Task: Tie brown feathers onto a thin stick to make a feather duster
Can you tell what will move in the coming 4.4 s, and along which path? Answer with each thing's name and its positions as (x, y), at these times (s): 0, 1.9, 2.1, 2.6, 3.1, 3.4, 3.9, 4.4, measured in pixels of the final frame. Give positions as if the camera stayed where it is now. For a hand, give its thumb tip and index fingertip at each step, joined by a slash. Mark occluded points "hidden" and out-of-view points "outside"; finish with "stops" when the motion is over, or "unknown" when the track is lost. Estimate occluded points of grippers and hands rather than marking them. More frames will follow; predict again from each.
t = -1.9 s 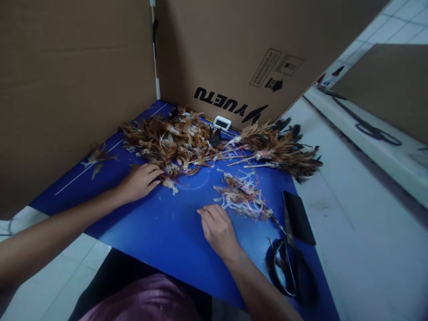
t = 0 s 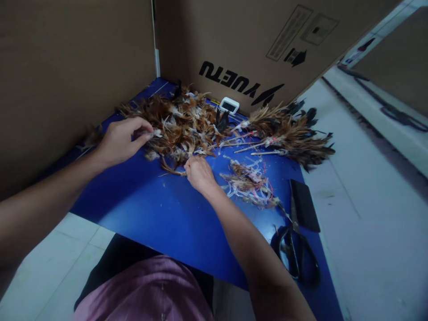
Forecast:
small bunch of brown feathers: hidden hidden hidden hidden (104, 143) (93, 142) (107, 136) (225, 167)
small brown and white feather tuft: (175, 169) (162, 184) (137, 175) (131, 168) stops
left hand: (151, 136)/(152, 133) (162, 192)/(167, 194) (136, 172)/(146, 174) (141, 145)/(144, 148) (108, 147)/(116, 146) (90, 156)/(95, 152) (107, 144)/(107, 144) (225, 176)/(217, 171)
right hand: (187, 166)/(186, 167) (191, 196)/(186, 196) (201, 205)/(196, 204) (206, 205)/(201, 205) (241, 189)/(239, 184) (240, 189)/(238, 186) (245, 188)/(241, 186) (246, 191)/(240, 187)

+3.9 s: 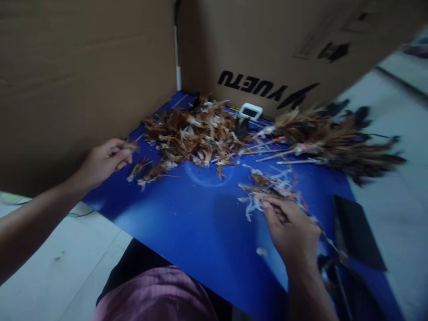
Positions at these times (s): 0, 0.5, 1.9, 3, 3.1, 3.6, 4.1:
small bunch of brown feathers: (131, 146) (242, 177) (245, 193) (247, 199) (245, 210) (247, 223) (246, 226)
left hand: (131, 153)/(131, 153) (242, 187)/(233, 181) (244, 194)/(238, 192) (248, 204)/(238, 205) (248, 212)/(238, 213) (243, 219)/(237, 221) (241, 222)/(237, 224)
right hand: (267, 202)/(262, 198) (269, 205)/(261, 200) (245, 201)/(247, 205) (254, 188)/(251, 190) (247, 180)/(244, 178) (230, 161)/(229, 164) (222, 166)/(215, 162)

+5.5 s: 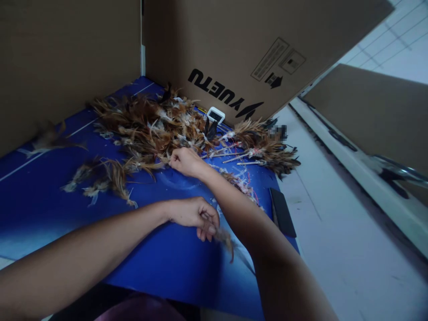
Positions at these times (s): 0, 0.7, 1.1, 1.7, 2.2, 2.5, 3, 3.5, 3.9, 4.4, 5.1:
right hand: (172, 163)/(172, 167) (186, 152)/(183, 155) (174, 165)/(175, 170) (182, 168)/(180, 168) (177, 151)/(177, 152) (201, 143)/(203, 142) (231, 182)/(226, 180) (182, 167)/(177, 167) (156, 159)/(157, 160) (169, 162)/(170, 165) (206, 184)/(202, 169)

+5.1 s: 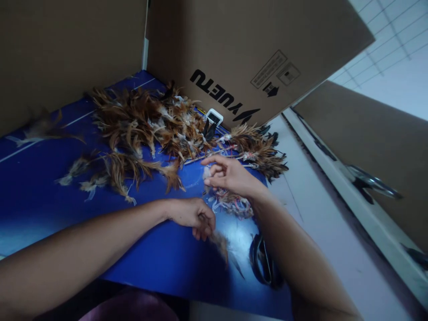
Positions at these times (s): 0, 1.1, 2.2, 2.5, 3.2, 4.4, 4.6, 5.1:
black feather bundle: (209, 130) (209, 130) (209, 130) (209, 130) (209, 130) (204, 126) (201, 109) (186, 114)
heap of loose brown feathers: (147, 123) (134, 125) (136, 131) stops
right hand: (206, 184)/(203, 169) (145, 140)/(147, 131) (178, 131)/(177, 130) (184, 152)/(180, 144) (182, 140)/(177, 139) (199, 142)/(198, 137) (192, 131)/(192, 126) (173, 146)/(168, 138)

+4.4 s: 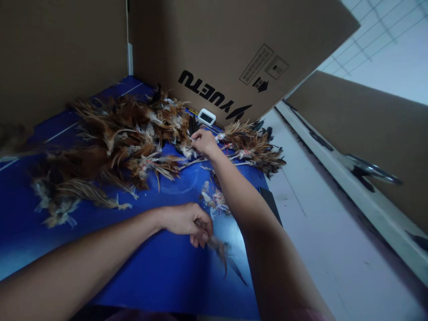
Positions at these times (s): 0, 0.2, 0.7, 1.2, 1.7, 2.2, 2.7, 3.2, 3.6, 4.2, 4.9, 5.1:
small bunch of brown feathers: (219, 247) (219, 246) (215, 244) (216, 244) (215, 242) (218, 246) (217, 241) (217, 241) (217, 238) (205, 185) (213, 191) (215, 188)
black feather bundle: (194, 128) (187, 111) (168, 119) (142, 128) stops
left hand: (210, 244)/(208, 242) (216, 245)/(208, 242) (217, 242)/(206, 242) (216, 242)/(207, 241) (216, 243)/(206, 240) (217, 242)/(208, 242) (216, 240)/(208, 240) (216, 239)/(209, 240) (216, 236)/(210, 237) (211, 192)/(202, 191) (215, 197)/(206, 196) (214, 196)/(205, 195)
right hand: (192, 143)/(190, 139) (182, 134)/(183, 129) (164, 151)/(158, 143) (181, 151)/(181, 142) (198, 142)/(194, 142) (187, 126)/(185, 122) (193, 149)/(190, 148) (172, 146)/(168, 146) (184, 145)/(182, 145) (211, 190)/(212, 194) (227, 196)/(223, 199) (234, 193)/(229, 197)

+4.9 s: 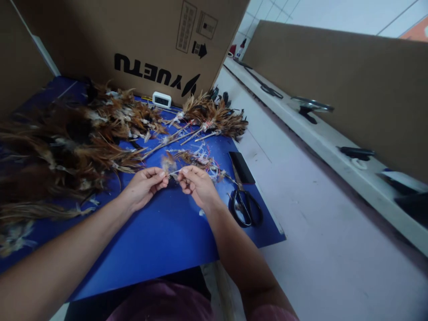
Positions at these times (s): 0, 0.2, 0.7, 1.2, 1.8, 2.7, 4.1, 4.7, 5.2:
small bunch of brown feathers: (170, 169) (171, 167) (168, 167) (172, 171) (170, 183) (147, 183) (159, 179) (160, 179) (159, 184)
left hand: (171, 174)/(166, 177) (170, 174)/(165, 176) (167, 172)/(163, 174) (167, 173)/(165, 181) (161, 190)/(160, 194) (140, 184)/(143, 189) (148, 190)/(149, 196) stops
right hand: (182, 170)/(183, 174) (190, 165)/(188, 170) (191, 164)/(196, 168) (189, 166)/(192, 165) (171, 179)/(172, 175) (148, 136)/(150, 138) (153, 183)/(152, 188) (151, 185)/(151, 190) (150, 185)/(151, 192)

